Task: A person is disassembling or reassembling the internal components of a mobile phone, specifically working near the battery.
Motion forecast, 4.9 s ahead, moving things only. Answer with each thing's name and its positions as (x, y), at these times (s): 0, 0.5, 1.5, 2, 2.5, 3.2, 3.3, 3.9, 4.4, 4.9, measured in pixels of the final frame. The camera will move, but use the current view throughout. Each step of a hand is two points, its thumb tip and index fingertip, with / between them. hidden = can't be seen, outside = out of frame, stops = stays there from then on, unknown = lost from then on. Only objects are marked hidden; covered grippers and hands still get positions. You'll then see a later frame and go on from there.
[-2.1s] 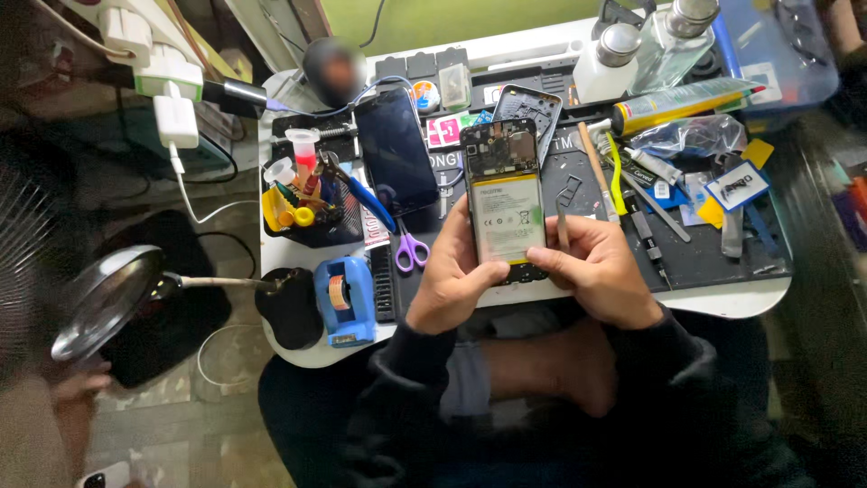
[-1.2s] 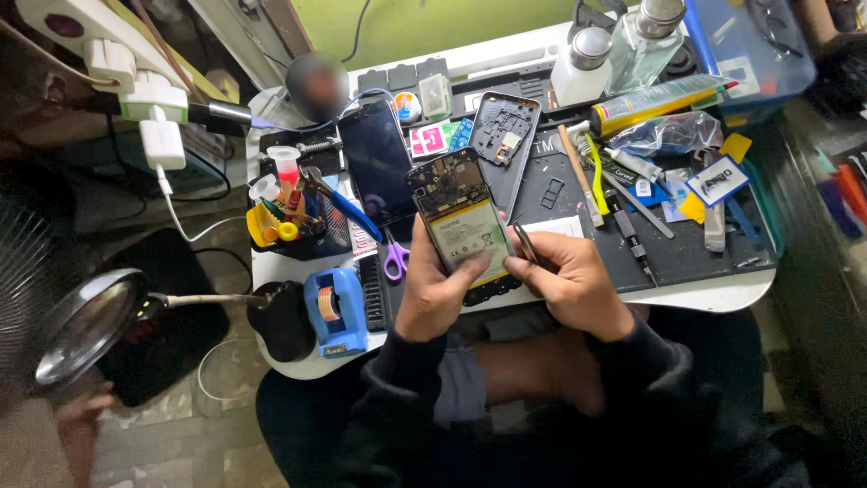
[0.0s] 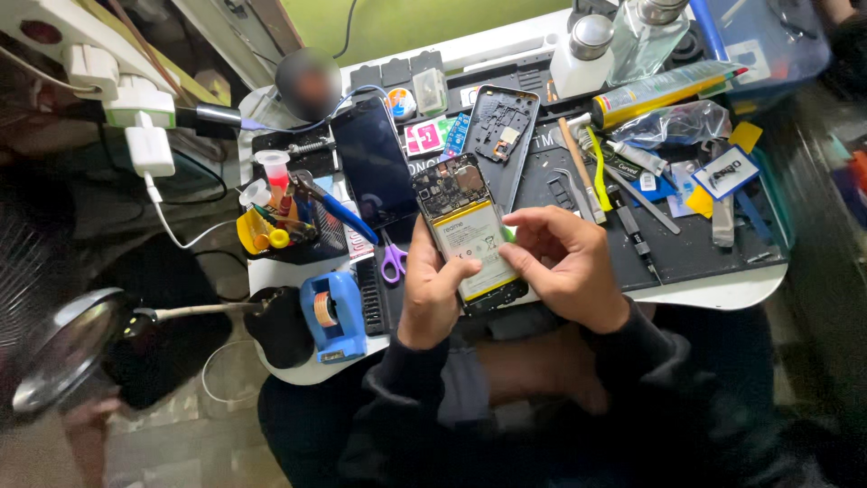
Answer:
opened smartphone with exposed battery: (469, 233) (472, 232) (474, 238) (474, 239) (475, 241) (481, 244) (481, 244) (474, 240) (473, 237) (485, 256)
left hand: (476, 256)/(450, 199) (480, 259)/(453, 194) (466, 254)/(460, 198) (466, 254)/(465, 201) (469, 255)/(468, 206) (475, 264)/(474, 211) (475, 261)/(474, 212) (465, 259)/(461, 198) (457, 259)/(459, 189) (496, 316)/(481, 206)
right hand: (499, 246)/(504, 223) (505, 241)/(506, 227) (507, 238)/(508, 229) (508, 236)/(507, 230) (510, 240)/(509, 228) (500, 246)/(500, 208) (499, 244)/(500, 212) (494, 252)/(511, 212) (510, 230)/(514, 220) (503, 235)/(510, 229)

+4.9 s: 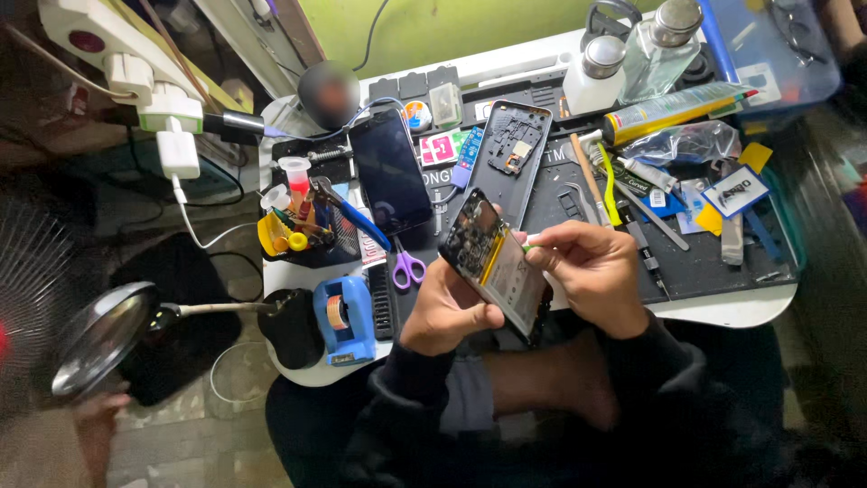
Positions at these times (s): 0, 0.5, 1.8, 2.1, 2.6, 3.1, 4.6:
left hand: (508, 324)/(496, 217) (516, 344)/(517, 235) (530, 337)/(514, 254) (532, 341)/(517, 255) (524, 334)/(507, 243) (523, 341)/(519, 252) (530, 335)/(516, 257)
right hand: (516, 246)/(523, 240) (507, 268)/(516, 259) (518, 256)/(522, 263) (519, 259)/(520, 267) (515, 260)/(518, 259) (511, 261)/(515, 266) (521, 258)/(527, 266)

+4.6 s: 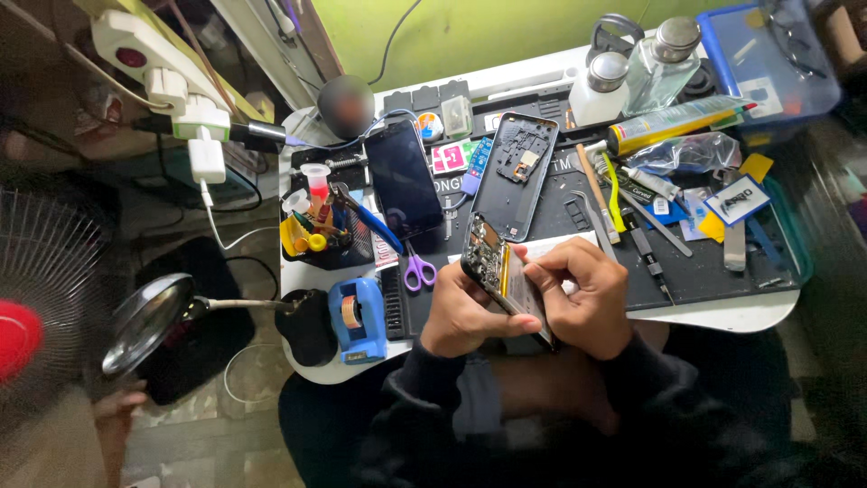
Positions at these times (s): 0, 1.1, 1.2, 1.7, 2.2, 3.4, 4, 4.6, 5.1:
opened smartphone with exposed battery: (512, 281) (542, 294) (543, 301) (541, 303) (541, 295) (546, 302) (555, 299) (544, 305) (533, 304)
left hand: (537, 333)/(525, 259) (517, 275)/(505, 222) (492, 264)/(508, 227) (522, 305)/(522, 246) (526, 307)/(527, 236) (544, 309)/(511, 213) (573, 317)/(527, 206) (557, 317)/(531, 211) (539, 310)/(542, 215)
right hand: (529, 259)/(535, 267) (577, 237)/(580, 217) (568, 242)/(568, 215) (551, 242)/(559, 219) (551, 234)/(559, 243) (532, 278)/(554, 311) (549, 271)/(578, 303) (544, 279)/(571, 323) (532, 288)/(540, 326)

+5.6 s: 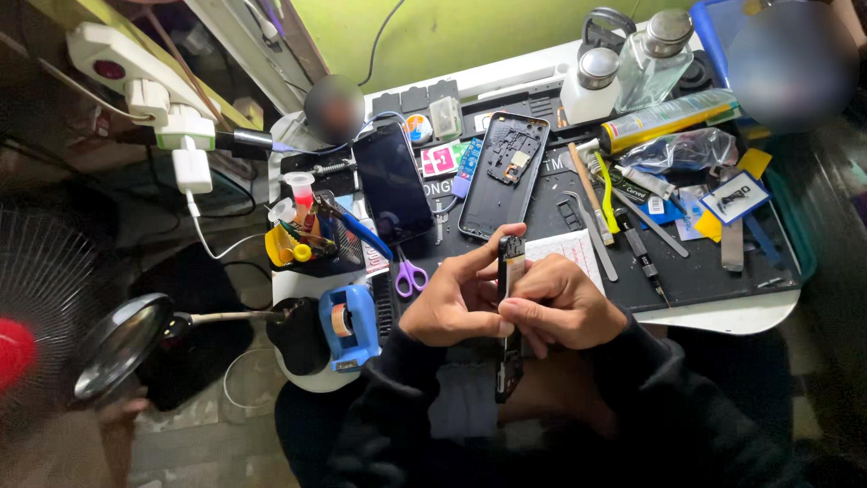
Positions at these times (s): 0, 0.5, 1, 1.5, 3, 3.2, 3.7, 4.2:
opened smartphone with exposed battery: (509, 316) (511, 315) (508, 317) (508, 316) (486, 269) (485, 276) stops
left hand: (515, 328)/(527, 229) (526, 334)/(527, 220) (520, 341)/(533, 231) (519, 339)/(528, 226) (491, 251)/(478, 230) (500, 255)/(468, 234) (517, 275)/(469, 234) (516, 264)/(468, 233)
right hand: (494, 305)/(521, 344) (490, 299)/(522, 336) (493, 310)/(525, 342) (494, 306)/(527, 342) (516, 303)/(501, 266) (545, 287)/(530, 240) (508, 285)/(502, 275) (511, 309)/(508, 256)

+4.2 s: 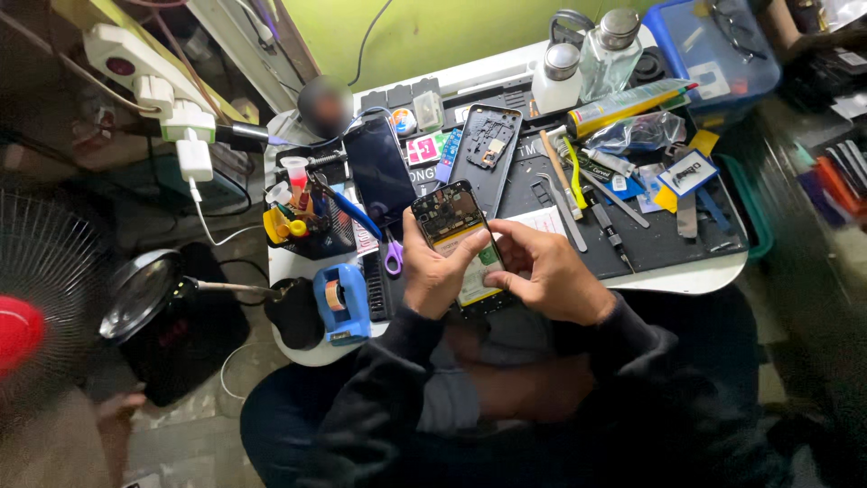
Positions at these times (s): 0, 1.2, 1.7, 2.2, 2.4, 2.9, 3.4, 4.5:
curved metal tweezers: (565, 211) (562, 158) (554, 188) (509, 209) (516, 208) (493, 235) (486, 216) (507, 228)
left hand: (491, 233)/(448, 208) (482, 249)/(450, 189) (446, 225)/(447, 200) (454, 226)/(454, 200) (455, 226)/(452, 198) (448, 232)/(444, 190) (450, 232)/(443, 189) (459, 233)/(440, 197)
right hand: (489, 277)/(485, 229) (560, 167)/(569, 169) (560, 173)/(560, 165) (477, 221)/(480, 207) (481, 225)/(491, 197) (462, 236)/(460, 225) (462, 238)/(460, 225) (485, 224)/(480, 220)

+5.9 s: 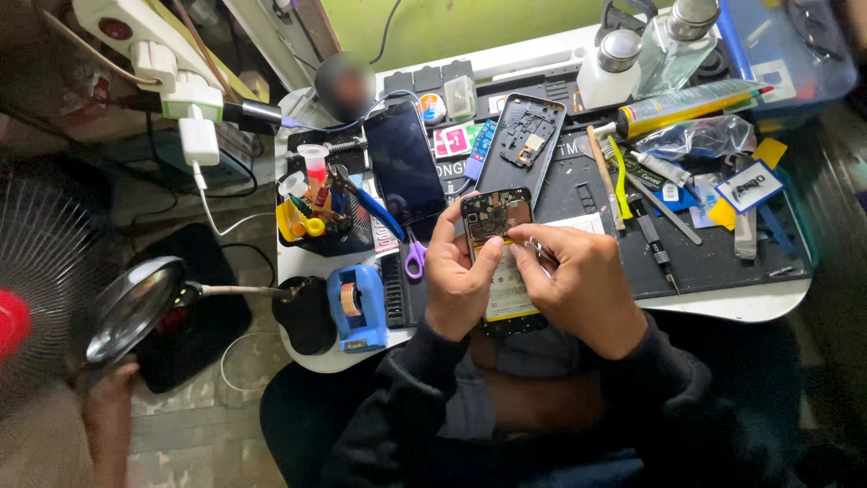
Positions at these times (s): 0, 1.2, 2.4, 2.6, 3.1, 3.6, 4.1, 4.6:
curved metal tweezers: (538, 249) (533, 241) (576, 216) (573, 218) (562, 223) (553, 226) (554, 221) (548, 218)
right hand: (513, 242)/(512, 237) (513, 248)/(510, 237) (529, 235)/(537, 187) (525, 239)/(531, 196) (517, 247)/(523, 197) (519, 237)/(518, 198) (512, 243)/(520, 186) (496, 241)/(511, 193)

